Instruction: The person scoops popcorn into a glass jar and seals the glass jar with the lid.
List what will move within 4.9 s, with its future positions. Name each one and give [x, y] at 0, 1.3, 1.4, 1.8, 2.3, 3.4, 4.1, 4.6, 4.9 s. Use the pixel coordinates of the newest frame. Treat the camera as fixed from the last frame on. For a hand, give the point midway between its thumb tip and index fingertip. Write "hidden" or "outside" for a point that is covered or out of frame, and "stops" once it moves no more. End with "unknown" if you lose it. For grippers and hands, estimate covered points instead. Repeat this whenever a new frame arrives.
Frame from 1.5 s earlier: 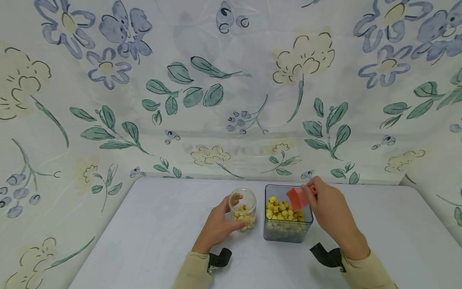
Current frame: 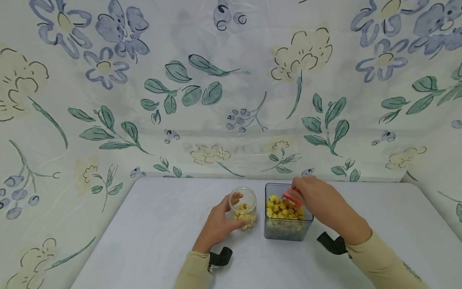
pink plastic scoop: [292, 197] [294, 195] [295, 194] [295, 199] [294, 200] [290, 199] [285, 199] [281, 197] [281, 195]
right hand: [279, 195] [283, 185] [287, 183] [295, 182] [295, 185] [292, 187] [285, 186] stops

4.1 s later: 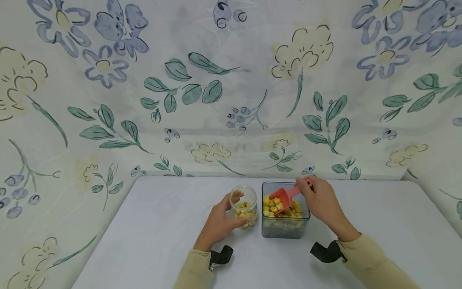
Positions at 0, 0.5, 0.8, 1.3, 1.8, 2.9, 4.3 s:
pink plastic scoop: [285, 197] [282, 196] [281, 194] [284, 194] [286, 193] [284, 184] [268, 182]
right hand: [285, 185] [285, 185] [285, 183] [289, 181] [294, 182] [294, 177] [277, 172]

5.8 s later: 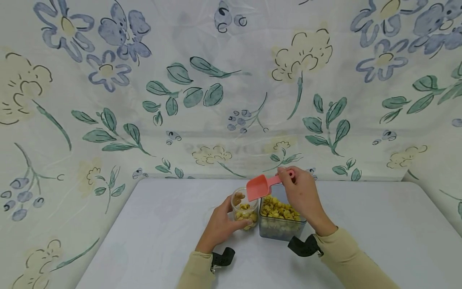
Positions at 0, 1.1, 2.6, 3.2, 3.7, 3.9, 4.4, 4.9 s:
pink plastic scoop: [263, 186] [276, 182] [294, 189] [295, 194] [294, 197] [293, 198] stops
right hand: [267, 175] [283, 172] [294, 177] [290, 182] [285, 186] [283, 185] [289, 184] [286, 186]

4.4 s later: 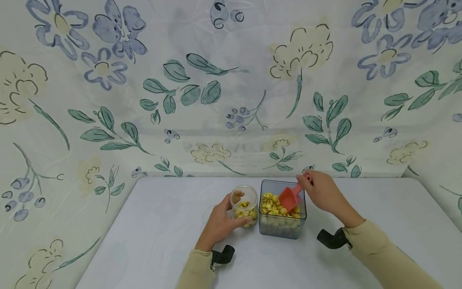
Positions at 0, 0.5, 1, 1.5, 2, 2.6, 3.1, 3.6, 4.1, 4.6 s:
pink plastic scoop: [292, 197] [290, 199] [286, 200] [285, 199] [282, 198] [283, 198] [285, 199] [285, 199] [286, 196] [288, 195]

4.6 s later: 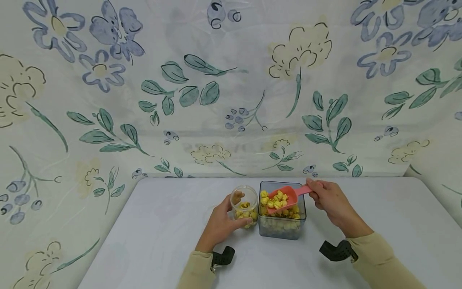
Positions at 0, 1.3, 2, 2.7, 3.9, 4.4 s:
pink plastic scoop: [288, 196] [286, 188] [279, 184] [270, 183] [264, 184] [271, 181]
right hand: [292, 183] [294, 176] [286, 171] [278, 171] [271, 174] [279, 173]

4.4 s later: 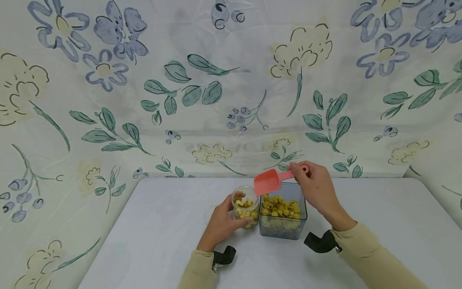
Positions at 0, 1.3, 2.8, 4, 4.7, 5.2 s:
pink plastic scoop: [272, 181] [291, 183] [294, 193] [289, 196] [287, 198] [286, 199]
right hand: [281, 172] [294, 170] [290, 184] [279, 190] [281, 184] [287, 183]

